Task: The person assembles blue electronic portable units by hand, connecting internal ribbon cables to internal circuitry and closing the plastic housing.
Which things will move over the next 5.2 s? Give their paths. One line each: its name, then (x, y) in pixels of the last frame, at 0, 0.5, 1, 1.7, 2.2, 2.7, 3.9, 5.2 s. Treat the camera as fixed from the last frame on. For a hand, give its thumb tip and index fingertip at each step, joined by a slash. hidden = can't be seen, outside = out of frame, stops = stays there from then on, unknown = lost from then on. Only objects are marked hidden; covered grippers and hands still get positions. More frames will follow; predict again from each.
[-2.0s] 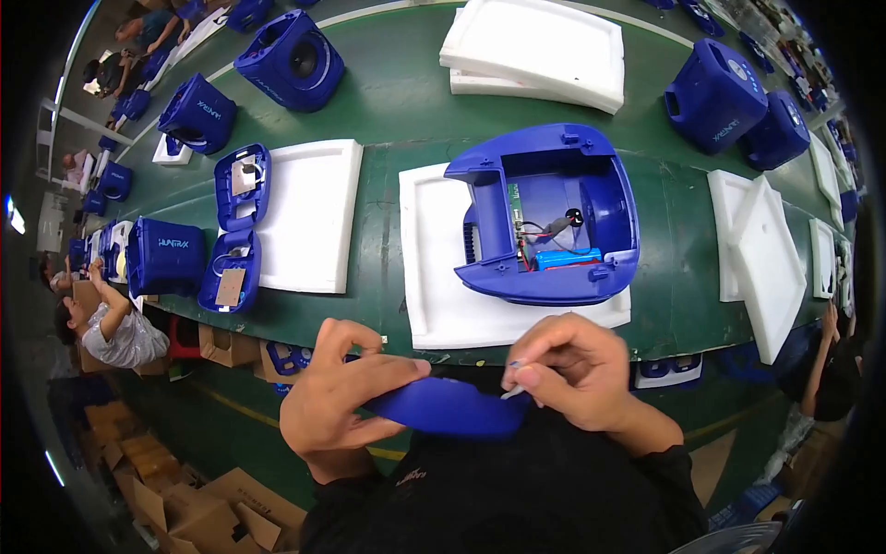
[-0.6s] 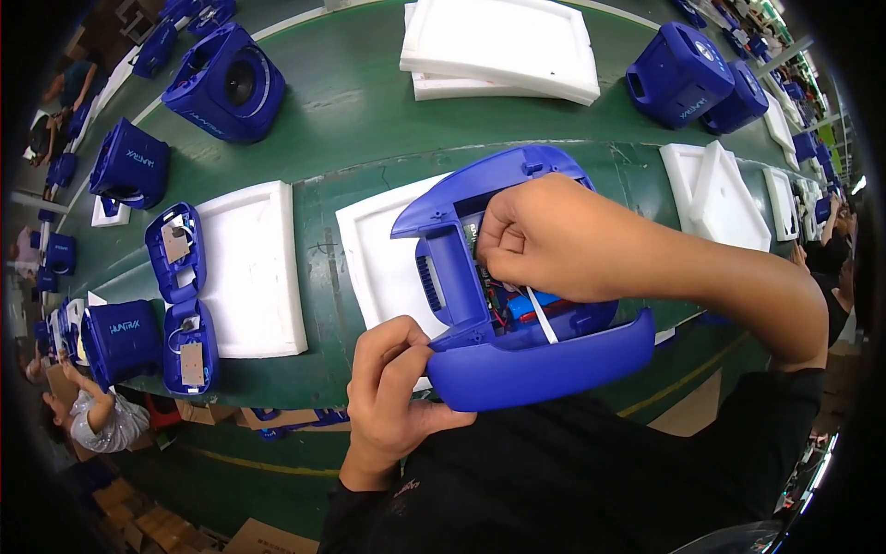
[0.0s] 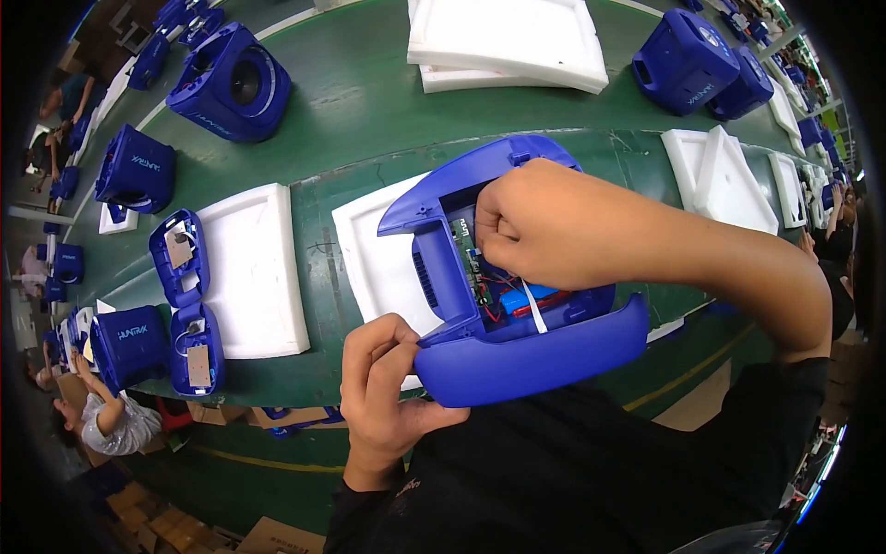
blue speaker housing: (491, 238) (491, 238) (491, 238) (491, 238) (491, 238) (491, 238) (491, 238) (471, 239)
blue top cover with buttons: (533, 360) (534, 356) (533, 352) (532, 352) (531, 354) (531, 352) (517, 340) (470, 223)
right hand: (501, 243)/(512, 245) (499, 241)/(512, 243) (496, 236)/(519, 243) (481, 245)/(506, 248) (489, 243)/(514, 245) (486, 246)/(507, 248) (472, 242)/(489, 244) (562, 210)/(549, 148)

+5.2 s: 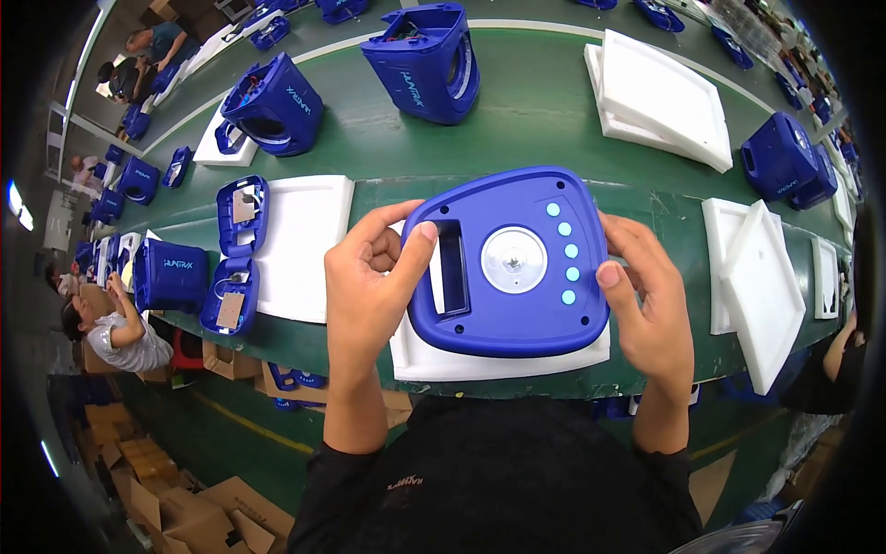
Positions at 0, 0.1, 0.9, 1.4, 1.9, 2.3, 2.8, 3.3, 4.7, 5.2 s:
blue speaker housing: (508, 277) (506, 279) (522, 282) (525, 276) (532, 268) (531, 268) (613, 192) (656, 91) (671, 131) (671, 131)
blue top cover with buttons: (508, 260) (506, 264) (535, 275) (540, 273) (447, 294) (438, 295) (633, 189) (675, 52) (705, 86) (705, 86)
blue speaker housing: (424, 64) (424, 64) (424, 64) (424, 64) (424, 64) (424, 64) (424, 64) (424, 64) (520, 61) (499, 274)
blue top cover with buttons: (230, 296) (230, 296) (230, 296) (230, 296) (230, 296) (230, 296) (230, 296) (230, 296) (208, 341) (213, 399)
left hand: (428, 227)/(420, 210) (424, 227)/(417, 209) (442, 229)/(446, 209) (446, 255)/(447, 207) (355, 265)/(368, 243) (351, 271)/(367, 239) (475, 191)/(455, 137) (496, 250)/(495, 242) (212, 327)/(192, 312) (239, 400)/(229, 358)
right hand: (594, 267)/(598, 206) (592, 273)/(595, 214) (604, 274)/(609, 218) (593, 272)/(599, 220) (477, 351)/(509, 218) (463, 366)/(494, 220) (652, 174)/(655, 110) (708, 53)/(689, 49) (586, 89)/(572, 45) (586, 337)/(564, 296)

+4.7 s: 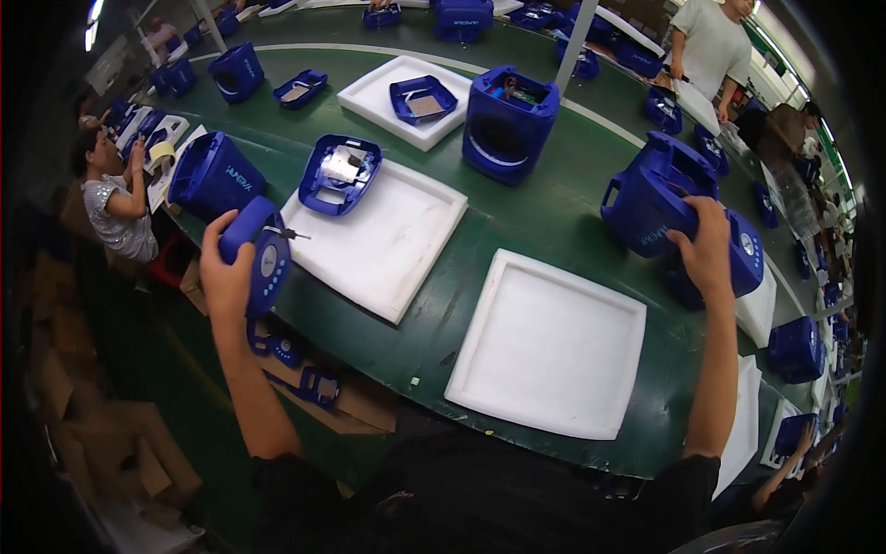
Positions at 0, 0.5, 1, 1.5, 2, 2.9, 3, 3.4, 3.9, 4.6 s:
blue speaker housing: (659, 194) (599, 335) (600, 318) stops
blue top cover with buttons: (259, 256) (390, 336) (623, 440) (586, 435) (575, 460) (585, 436) (592, 434) (641, 361) (625, 362) (620, 354)
left hand: (248, 241)/(232, 212) (303, 350)/(298, 292) (458, 455)/(445, 365) (469, 454)/(459, 396) (486, 461)/(499, 438) (482, 449)/(507, 420) (487, 443)/(511, 415) (535, 371)/(546, 335) (541, 382)/(554, 339) (540, 377)/(553, 331)
right hand: (679, 233)/(690, 201) (622, 405)/(635, 368) (571, 447)/(615, 386) (547, 467)/(558, 409) (521, 436)/(497, 413) (586, 405)/(580, 390) (597, 404)/(591, 389) (629, 292)/(623, 292) (589, 314)/(587, 323) (587, 302)/(586, 308)

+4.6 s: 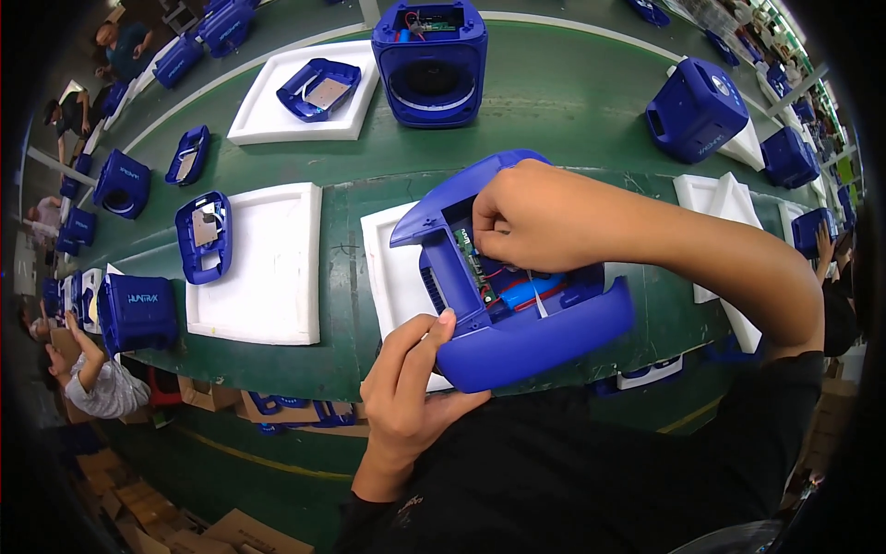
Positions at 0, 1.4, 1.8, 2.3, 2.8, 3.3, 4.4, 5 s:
blue speaker housing: (692, 115) (692, 115) (692, 115) (692, 115) (484, 241) (483, 240) (476, 198) (659, 115)
blue speaker housing: (494, 247) (494, 247) (494, 247) (494, 247) (486, 247) (477, 240) (491, 199) (682, 112)
blue top cover with buttons: (536, 343) (522, 333) (520, 331) (521, 305) (475, 224) (474, 230) (442, 250) (626, 108)
left hand: (478, 363)/(449, 312) (467, 350)/(439, 301) (467, 348)/(438, 301) (461, 335)/(427, 276) (396, 219)/(382, 209) (408, 218)/(393, 201) (369, 254)/(346, 195) (433, 218)/(435, 213)
right hand: (492, 238)/(499, 243) (470, 247)/(494, 251) (480, 244)/(501, 252) (489, 201)/(501, 202) (544, 201)/(536, 147) (544, 204)/(534, 164) (505, 292)/(538, 188) (631, 133)/(675, 103)

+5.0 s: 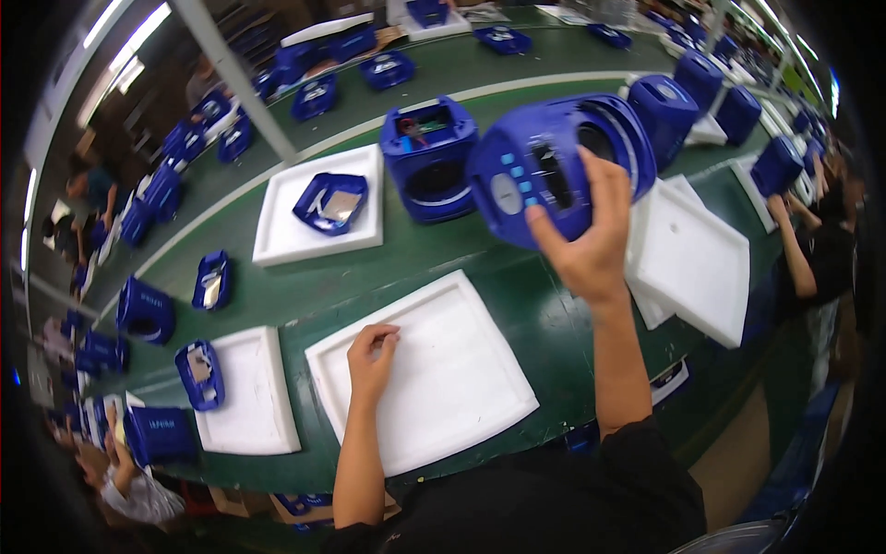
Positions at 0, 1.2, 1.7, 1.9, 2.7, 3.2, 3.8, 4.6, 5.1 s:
blue speaker housing: (592, 155) (537, 240) (378, 407) (367, 406) (374, 398) (380, 396) (347, 401) (337, 401) (337, 401)
blue speaker housing: (592, 155) (536, 240) (385, 401) (376, 402) (379, 399) (383, 396) (349, 399) (337, 401) (337, 401)
blue top cover with buttons: (523, 183) (462, 337) (325, 437) (312, 439) (309, 428) (296, 429) (296, 452) (286, 466) (268, 453)
left hand: (392, 336)/(393, 331) (473, 332)/(408, 243) (325, 400)/(311, 364) (305, 405)/(301, 368) (318, 414)/(311, 374) (308, 419)/(300, 371) (244, 384)/(264, 373) (229, 381)/(252, 378) (215, 417)/(225, 401)
right hand: (538, 209)/(578, 150) (490, 367)/(512, 283) (366, 483)/(364, 396) (357, 470)/(351, 400) (380, 485)/(363, 425) (383, 482)/(377, 420) (375, 433)/(390, 358) (322, 487)/(322, 438) (314, 481)/(328, 396)

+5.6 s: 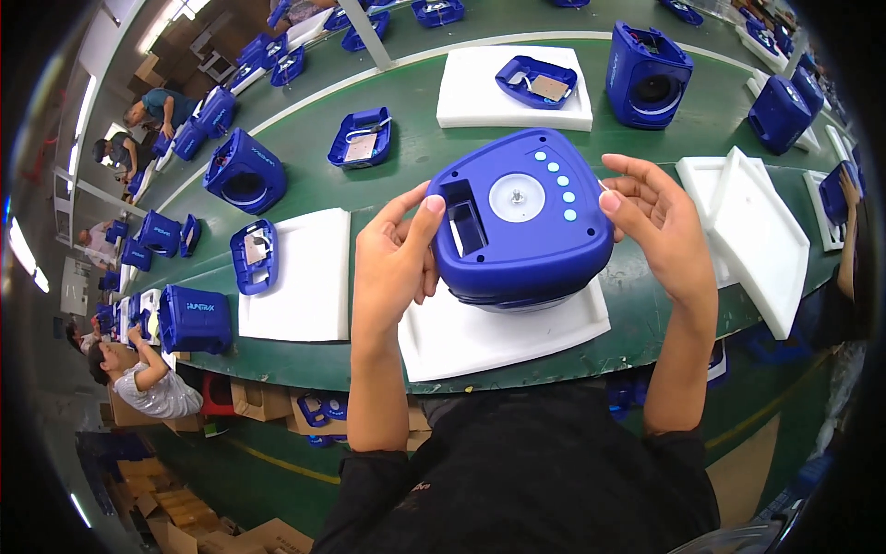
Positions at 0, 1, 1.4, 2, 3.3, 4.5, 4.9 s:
blue speaker housing: (523, 256) (486, 254) (472, 258) (442, 276) (429, 276) (419, 106) (451, 94)
blue speaker housing: (523, 256) (486, 254) (472, 258) (442, 276) (429, 276) (419, 106) (451, 94)
blue top cover with buttons: (519, 208) (484, 226) (390, 263) (354, 290) (420, 268) (402, 65) (434, 48)
blue top cover with circuit board: (360, 138) (360, 138) (360, 138) (360, 138) (360, 138) (253, 245) (270, 249)
left hand: (439, 199)/(433, 192) (408, 229)/(405, 207) (352, 273)/(357, 242) (333, 292)/(335, 258) (347, 273)/(350, 241) (270, 284)/(258, 282) (270, 295)/(262, 287)
right hand: (597, 199)/(606, 163) (555, 234)/(565, 192) (414, 350)/(447, 234) (356, 377)/(374, 269) (432, 281)/(463, 228) (408, 53)/(414, 54) (555, 3)/outside

